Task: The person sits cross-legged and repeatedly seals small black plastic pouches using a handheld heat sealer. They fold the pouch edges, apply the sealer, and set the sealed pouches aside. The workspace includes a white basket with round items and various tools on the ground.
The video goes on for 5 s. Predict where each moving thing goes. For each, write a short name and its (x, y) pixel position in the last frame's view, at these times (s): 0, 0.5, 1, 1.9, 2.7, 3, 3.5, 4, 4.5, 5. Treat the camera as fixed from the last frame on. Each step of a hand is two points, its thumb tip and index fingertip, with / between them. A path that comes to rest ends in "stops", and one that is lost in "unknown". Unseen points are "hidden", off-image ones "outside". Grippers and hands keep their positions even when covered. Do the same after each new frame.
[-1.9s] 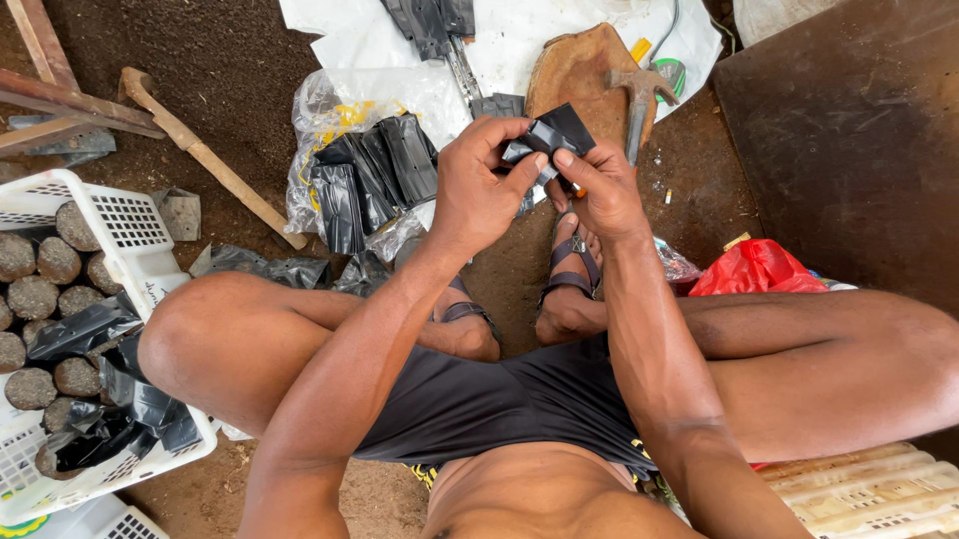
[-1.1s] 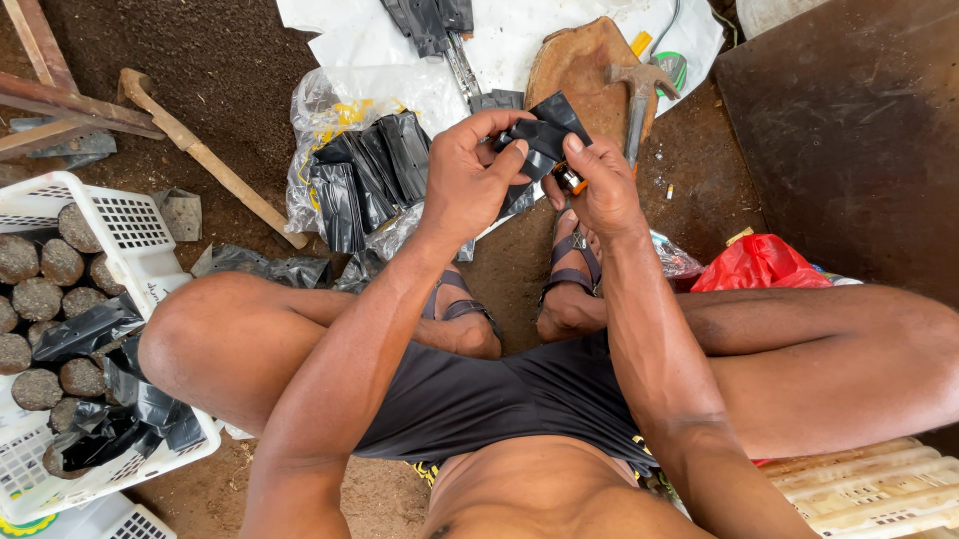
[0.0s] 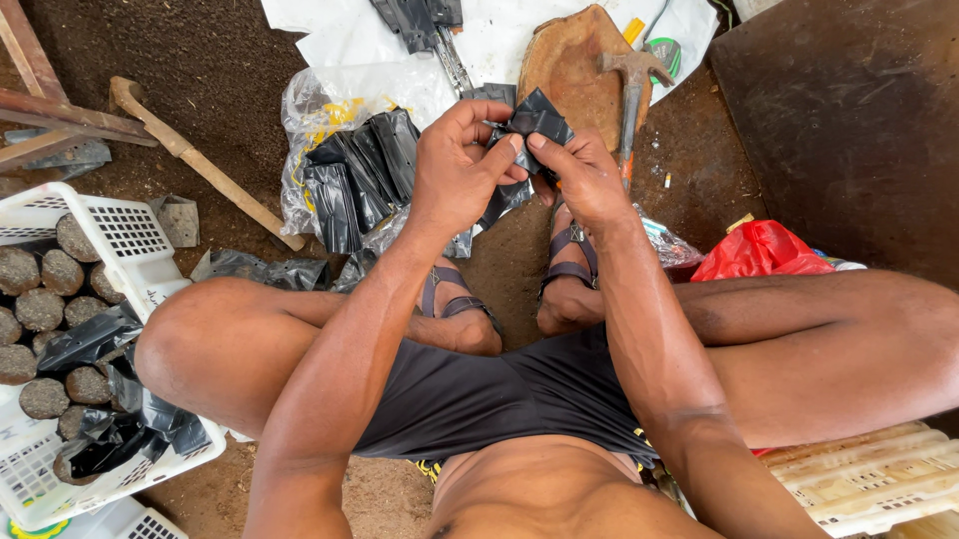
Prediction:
small orange handheld sealer: (553, 181) (552, 182) (558, 175) (555, 181) (552, 173) (551, 169) (543, 167) (535, 165) (528, 164) (516, 188)
bunch of black plastic pouches: (530, 127) (526, 133) (531, 127) (531, 131) (535, 131) (536, 123) (535, 118) (462, 133) (457, 124) (405, 111)
left hand: (515, 139)/(509, 114) (513, 147)/(506, 113) (506, 147)/(501, 113) (511, 158)/(507, 117) (528, 143)/(518, 132) (486, 117)/(488, 96) (451, 109)/(481, 136) (437, 84)/(473, 65) (458, 90)/(481, 68) (344, 55)/(327, 9)
right hand: (535, 138)/(531, 169) (528, 131)/(521, 152) (545, 112)/(531, 144) (526, 135)/(520, 141) (521, 148)/(521, 151) (520, 170)/(516, 136) (529, 119)/(526, 130) (520, 186)/(482, 158) (489, 155)/(494, 159) (481, 200)/(485, 193)

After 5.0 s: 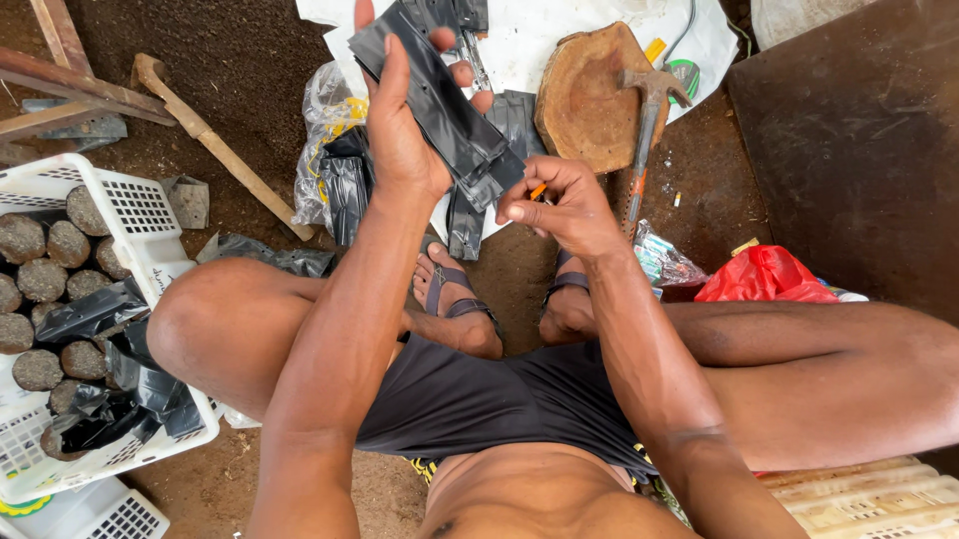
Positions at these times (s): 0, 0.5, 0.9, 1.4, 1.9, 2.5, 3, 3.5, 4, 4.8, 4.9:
small orange handheld sealer: (539, 193) (537, 187) (554, 173) (572, 167) (589, 162) (621, 181) (640, 188) (588, 196) (567, 176) (567, 150) (570, 149)
bunch of black plastic pouches: (437, 108) (461, 121) (479, 109) (468, 83) (476, 92) (513, 106) (516, 106) (488, 102) (470, 77) stops
left hand: (385, 48)/(372, 2) (449, 69)/(413, 7) (500, 126)/(522, 71) (518, 105)/(523, 101) (518, 111)/(514, 98) (543, 160)/(549, 129) (520, 156)/(544, 139) (521, 117)/(521, 101) (502, 94)/(497, 83) stops
right hand: (504, 202)/(508, 196) (503, 187)/(498, 166) (514, 159)/(511, 160) (542, 148)/(540, 165) (554, 148)/(557, 154) (621, 128)/(616, 136) (655, 119)/(647, 135) (583, 139)/(583, 143) (544, 175)/(565, 118) (550, 161)/(548, 125) (560, 162)/(551, 113)

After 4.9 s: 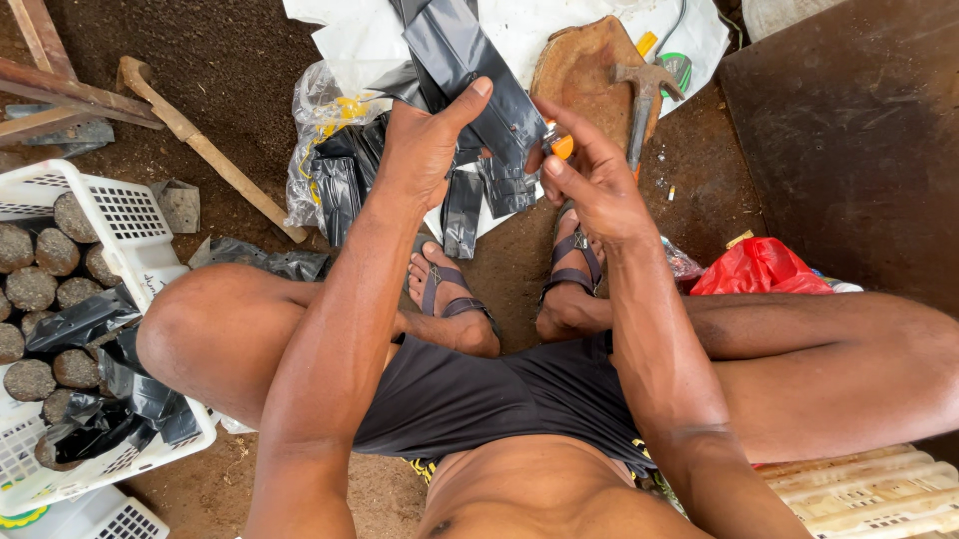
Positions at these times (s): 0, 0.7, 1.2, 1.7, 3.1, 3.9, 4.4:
small orange handheld sealer: (557, 145) (551, 158) (547, 157) (548, 156) (571, 134) (599, 142) (542, 153)
black plastic pouch: (489, 90) (497, 85) (498, 86) (497, 87) (503, 186) stops
left hand: (484, 90)/(484, 76) (506, 102)/(504, 97) (507, 109)/(507, 106) (504, 110)/(505, 107) (502, 108)/(497, 97) (515, 122)/(503, 102) (496, 100)/(483, 86)
right hand: (548, 159)/(538, 109) (548, 175)/(541, 136) (546, 170)/(540, 139) (547, 171)/(542, 142) (523, 125)/(536, 127) (557, 133)/(558, 122) (543, 156)/(532, 132)

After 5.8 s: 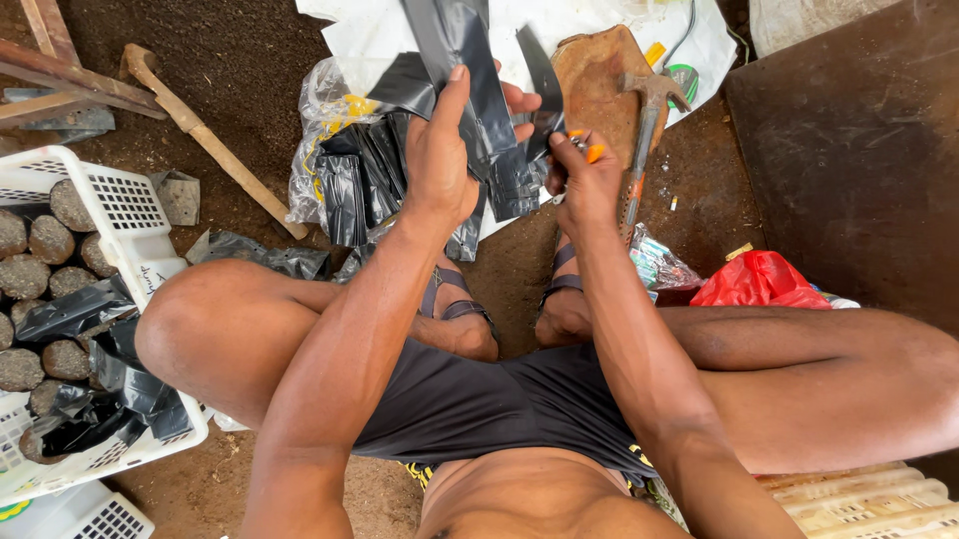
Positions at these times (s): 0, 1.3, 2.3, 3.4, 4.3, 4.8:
small orange handheld sealer: (584, 147) (637, 143) (587, 153) (568, 151) (556, 175) (575, 142)
bunch of black plastic pouches: (454, 78) (466, 83) (456, 74) (467, 87) (436, 66) (453, 64)
black plastic pouch: (542, 93) (513, 191) (513, 191) (513, 191) hidden hidden
black plastic pouch: hidden (553, 108) (537, 115) (542, 114) (517, 147) (508, 188)
left hand: (460, 76)/(495, 71) (444, 83)/(499, 104) (514, 107)/(500, 86) (526, 117)/(520, 105) (491, 89)/(491, 84) (508, 99)/(500, 87)
right hand: (552, 134)/(559, 141) (584, 125)/(598, 133) (589, 148)/(560, 123) (567, 163)/(564, 132) (532, 165)/(536, 173) (526, 139)/(537, 135)

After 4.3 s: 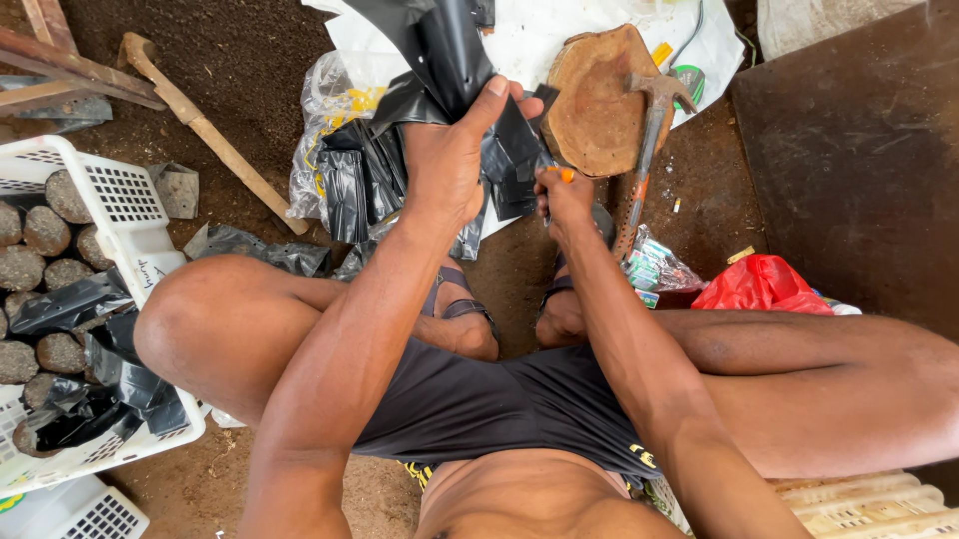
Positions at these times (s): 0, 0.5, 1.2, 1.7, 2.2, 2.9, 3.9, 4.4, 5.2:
small orange handheld sealer: (559, 175) (583, 143) (571, 155) (575, 154) (577, 153) (555, 177) (554, 143) stops
bunch of black plastic pouches: (447, 63) (462, 61) (455, 63) (466, 69) (468, 69) (458, 69) (472, 70) (480, 82) (482, 83)
black plastic pouch: (521, 147) (516, 189) (516, 189) (516, 189) (516, 189) hidden hidden hidden hidden
black plastic pouch: hidden hidden (511, 84) (524, 85) (527, 89) (517, 183) stops
left hand: (502, 88)/(501, 83) (517, 98)/(508, 86) (494, 83)/(484, 63) (513, 96)/(504, 74) (515, 101)/(510, 81) (483, 72)/(518, 71) (506, 79)/(503, 74) (530, 99)/(526, 101) (531, 102)/(530, 106)
right hand: (535, 165)/(539, 173) (534, 139)/(544, 135) (577, 164)/(561, 135) (577, 167)/(567, 134) (576, 164)/(568, 137) (532, 166)/(540, 168) (546, 162)/(547, 107) (551, 162)/(550, 122) (552, 154)/(552, 125)

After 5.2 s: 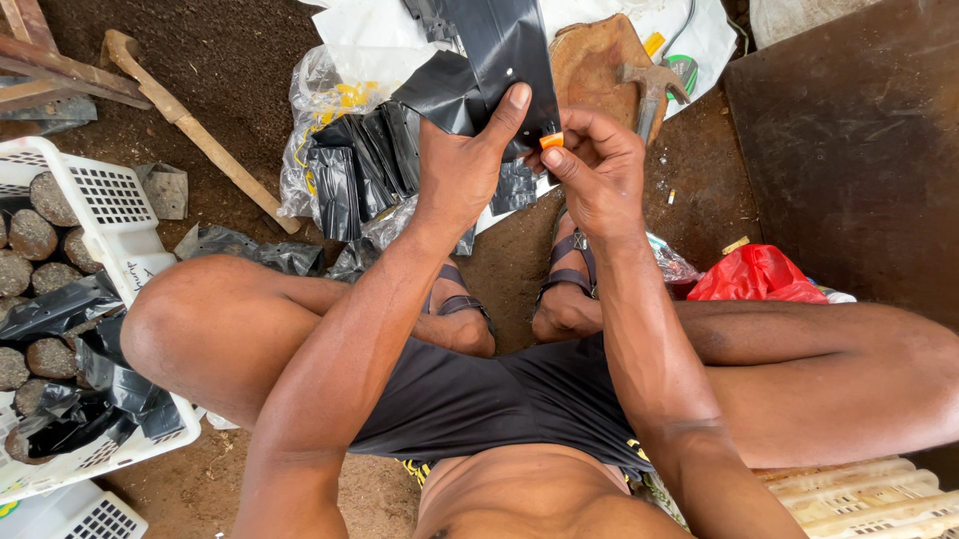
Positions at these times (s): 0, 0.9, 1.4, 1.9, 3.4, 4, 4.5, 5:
small orange handheld sealer: (551, 139) (574, 166) (601, 132) (612, 134) (561, 150) (589, 139) (554, 168) (541, 143)
bunch of black plastic pouches: (472, 78) (482, 100) (497, 92) (498, 83) (473, 72) (471, 73) (467, 76) (460, 64)
black plastic pouch: (512, 67) (510, 192) (510, 192) (510, 192) (510, 192) (510, 192) hidden hidden
black plastic pouch: hidden hidden hidden (525, 73) (515, 77) (516, 81) (513, 181) (503, 186)
left hand: (522, 97)/(521, 101) (494, 80)/(529, 71) (523, 94)/(531, 88) (536, 112)/(528, 97) (522, 93)/(517, 99) (519, 97)/(514, 89) (485, 65)/(479, 48) (482, 66)/(475, 55)
right hand: (544, 149)/(544, 120) (545, 145)/(544, 152) (544, 123)/(560, 131) (556, 126)/(568, 127) (564, 164)/(559, 128) (571, 161)/(565, 122) (523, 159)/(527, 162) (539, 159)/(539, 124)

